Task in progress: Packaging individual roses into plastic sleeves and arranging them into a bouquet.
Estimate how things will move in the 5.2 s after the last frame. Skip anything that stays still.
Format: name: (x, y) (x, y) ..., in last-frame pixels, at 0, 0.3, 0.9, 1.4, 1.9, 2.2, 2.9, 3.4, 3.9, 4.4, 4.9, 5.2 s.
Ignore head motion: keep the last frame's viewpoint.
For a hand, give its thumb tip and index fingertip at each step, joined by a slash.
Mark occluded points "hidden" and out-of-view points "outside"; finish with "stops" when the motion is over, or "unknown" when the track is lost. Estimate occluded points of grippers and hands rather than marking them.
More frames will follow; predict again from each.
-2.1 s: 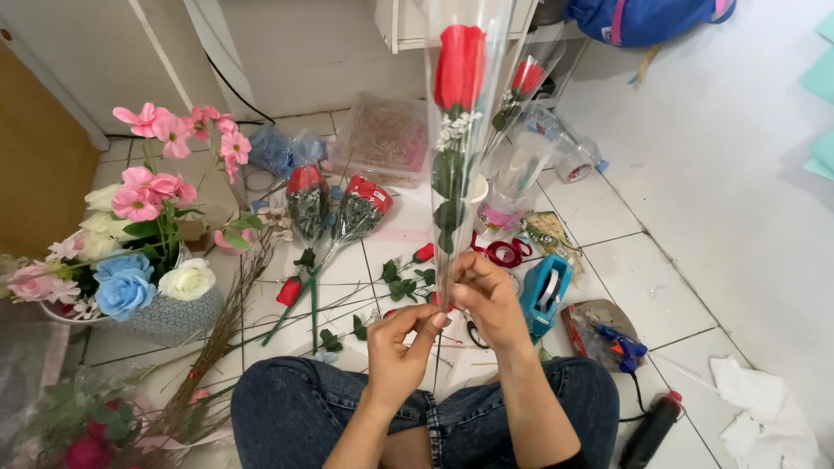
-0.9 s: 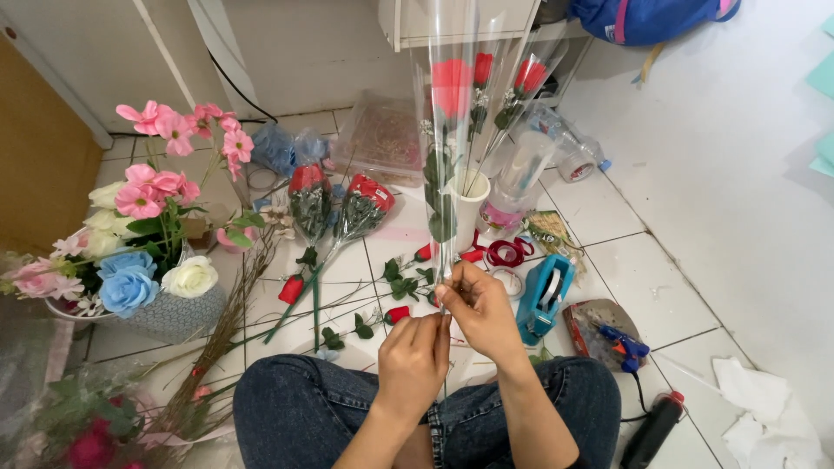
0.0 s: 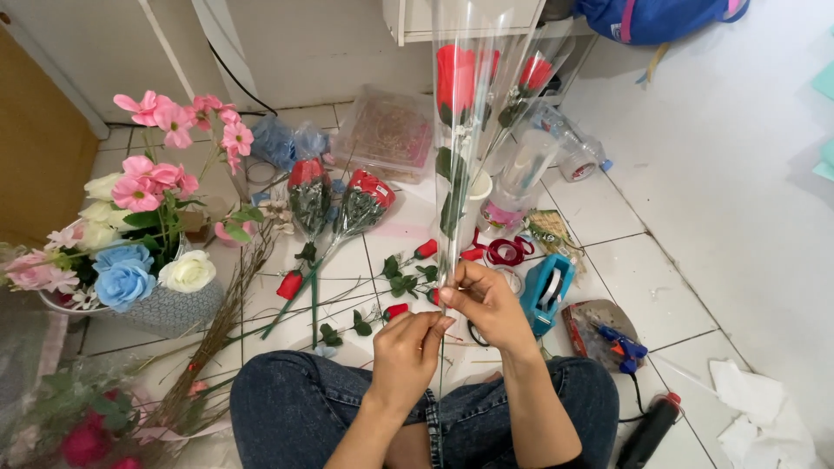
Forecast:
red rose in clear sleeve: (457, 169) (437, 176) (459, 170) (374, 169) (410, 179) (393, 184) (407, 207) (406, 206) (432, 198) (437, 212) (423, 243) (421, 242)
left hand: (448, 321)/(441, 326) (436, 310)/(436, 320) (455, 310)/(453, 310) (438, 292)/(449, 294) (444, 294)/(465, 305) (445, 292)/(464, 300) (450, 270)/(440, 269) (442, 278)/(436, 266) (444, 295)/(445, 286) (460, 298)/(449, 274) (455, 264)/(449, 256) (448, 251)/(433, 229)
right hand: (439, 291)/(455, 294) (439, 282)/(447, 294) (442, 287)/(452, 289) (447, 302)/(439, 308) (441, 317)/(440, 328) (444, 317)/(445, 331) (435, 324)/(431, 324) (433, 318)/(429, 324) (442, 319)/(438, 323) (440, 322)/(435, 327) (433, 326)/(425, 329) (429, 328)/(423, 330)

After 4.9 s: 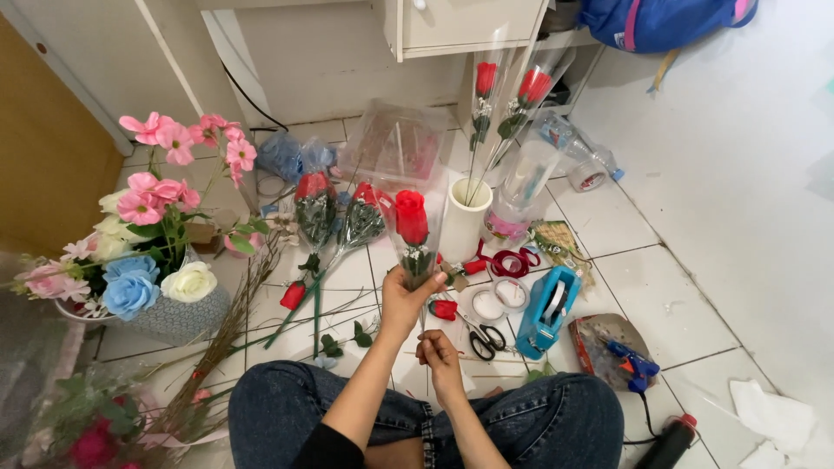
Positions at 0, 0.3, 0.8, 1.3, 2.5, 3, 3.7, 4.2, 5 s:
red rose in clear sleeve: (414, 254) (412, 254) (397, 262) (407, 239) (429, 224) (391, 226) (420, 209) (428, 208) (390, 216)
left hand: (443, 275)/(438, 267) (434, 262)/(421, 240) (410, 241)/(398, 222) (431, 301)/(423, 278) (430, 327)/(433, 327) (409, 328)/(418, 330) (411, 327)/(414, 310) (433, 340)/(434, 328) (433, 337)/(417, 319)
right hand: (426, 338)/(419, 340) (422, 340)/(417, 342) (416, 347)/(411, 349) (422, 342)/(418, 342) (435, 344)/(432, 346) (545, 328)/(545, 337) (517, 350)/(520, 352) (438, 328)/(452, 328) (439, 351)/(443, 344)

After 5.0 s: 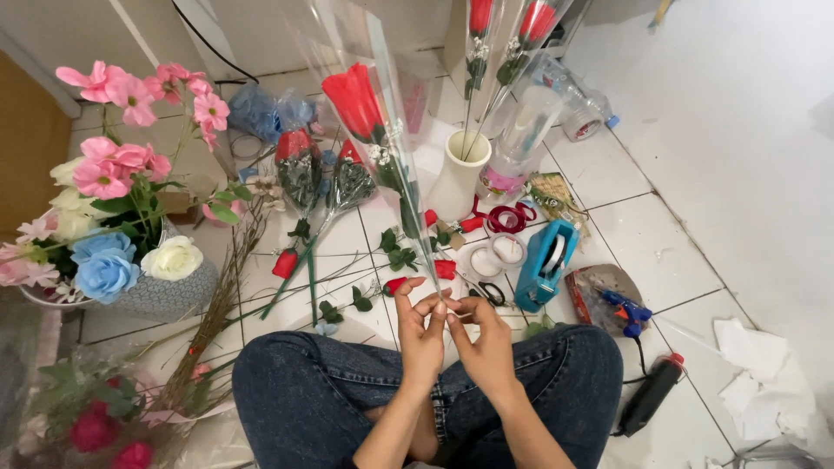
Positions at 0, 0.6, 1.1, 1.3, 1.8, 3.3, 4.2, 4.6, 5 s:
red rose in clear sleeve: (391, 176) (399, 165) (416, 165) (396, 165) (426, 166) (478, 175) (447, 161) (421, 153) (420, 148)
left hand: (443, 301)/(425, 284) (417, 303)/(431, 261) (453, 291)/(446, 298) (455, 295)/(448, 296) (451, 290)/(448, 291) (435, 295)/(435, 299) (435, 293)/(438, 297) (452, 287)/(456, 297) (440, 291)/(441, 295)
right hand: (450, 315)/(452, 307) (448, 317)/(446, 321) (445, 299)/(437, 302) (445, 303)/(452, 308) (461, 291)/(458, 278) (445, 273)/(448, 277) (442, 267)/(445, 273) (444, 277)/(448, 284) (440, 267)/(444, 271)

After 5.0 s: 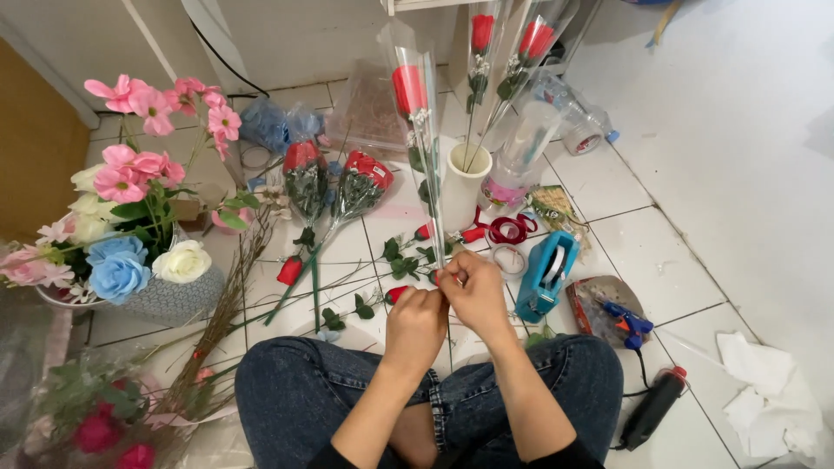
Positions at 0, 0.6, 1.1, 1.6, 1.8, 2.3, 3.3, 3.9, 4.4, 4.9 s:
red rose in clear sleeve: (422, 159) (402, 150) (372, 154) (423, 146) (421, 149) (410, 171) (402, 220) (420, 219) (414, 216) (421, 203)
left hand: (440, 297)/(441, 301) (434, 273)/(448, 276) (446, 285)/(451, 275) (436, 279)/(452, 273) (437, 281)/(451, 274) (428, 278)/(444, 290) (430, 228)/(417, 213) (442, 225)/(425, 206) (420, 205)/(413, 196) (420, 206)/(394, 177)
right hand: (440, 273)/(444, 277) (431, 299)/(433, 303) (440, 299)/(441, 306) (428, 294)/(430, 297) (434, 294)/(435, 298) (423, 293)/(423, 294) (419, 315)/(418, 317) (425, 310)/(421, 309) (423, 310)/(420, 312) (425, 300)/(423, 305)

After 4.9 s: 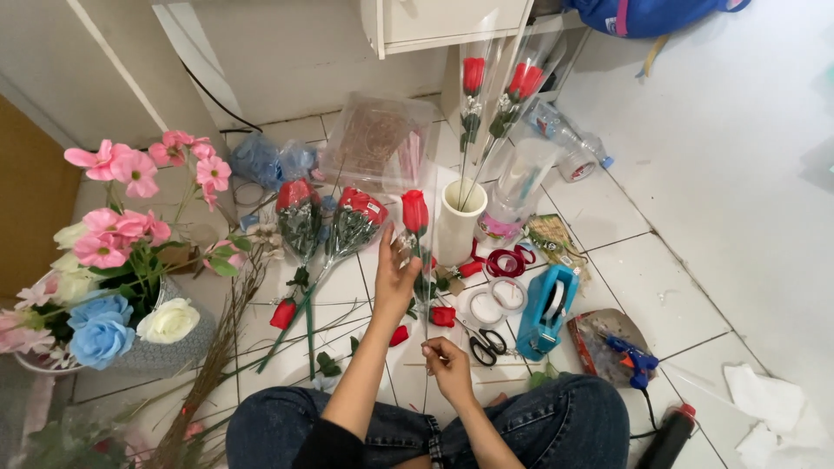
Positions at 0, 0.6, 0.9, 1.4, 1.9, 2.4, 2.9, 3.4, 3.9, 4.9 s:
red rose in clear sleeve: (418, 254) (560, 20) (504, 83) (492, 121) stops
unwrapped red rose: (296, 290) (296, 290) (296, 290) (296, 290) (296, 290) (296, 290) (296, 290) (296, 290) (301, 288) (348, 334)
left hand: (418, 258)/(391, 225) (362, 379)/(358, 363) (372, 386)/(366, 379) (370, 388)/(366, 381) (369, 388)/(365, 380) (369, 384)/(365, 381) (367, 382)/(363, 376) (291, 331)/(268, 323) (289, 312)/(290, 318) (312, 364)/(299, 349)
right hand: (424, 347)/(423, 351) (515, 112)/(515, 112) (477, 182)/(471, 181) (467, 206)/(468, 203) (470, 203)/(467, 199) (473, 226)/(475, 212) (449, 334)/(449, 317) (443, 349)/(441, 343) (438, 352)/(433, 348) (557, 136)/(547, 130)

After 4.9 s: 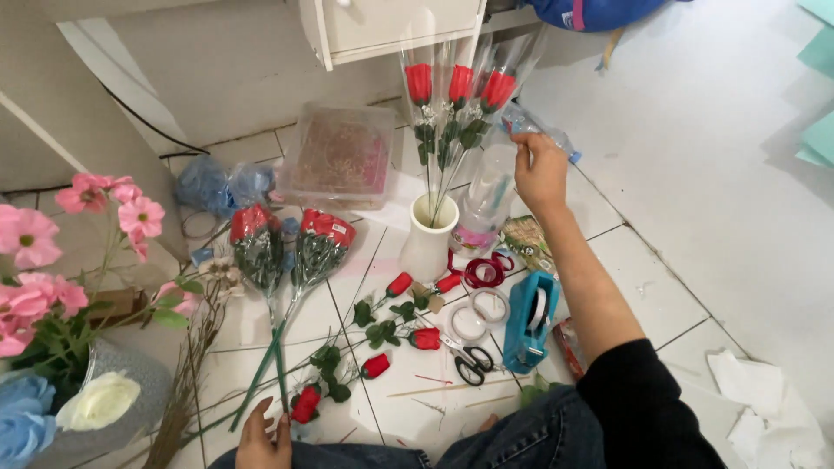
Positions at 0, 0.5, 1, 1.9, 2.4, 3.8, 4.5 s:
empty clear plastic sleeve: hidden hidden (491, 192) (501, 168) (512, 125) (613, 48) (395, 369)
left hand: (285, 414)/(269, 399) (297, 411)/(290, 399) (298, 409)/(293, 401) (302, 410)/(296, 400) (299, 406)/(296, 398) (455, 293)/(463, 284) (397, 347)/(376, 318)
right hand: (525, 146)/(513, 139) (506, 170)/(506, 178) (497, 170)/(507, 169) (532, 104)/(521, 107) (587, 25)/(566, 27) outside (445, 446)/(433, 426)

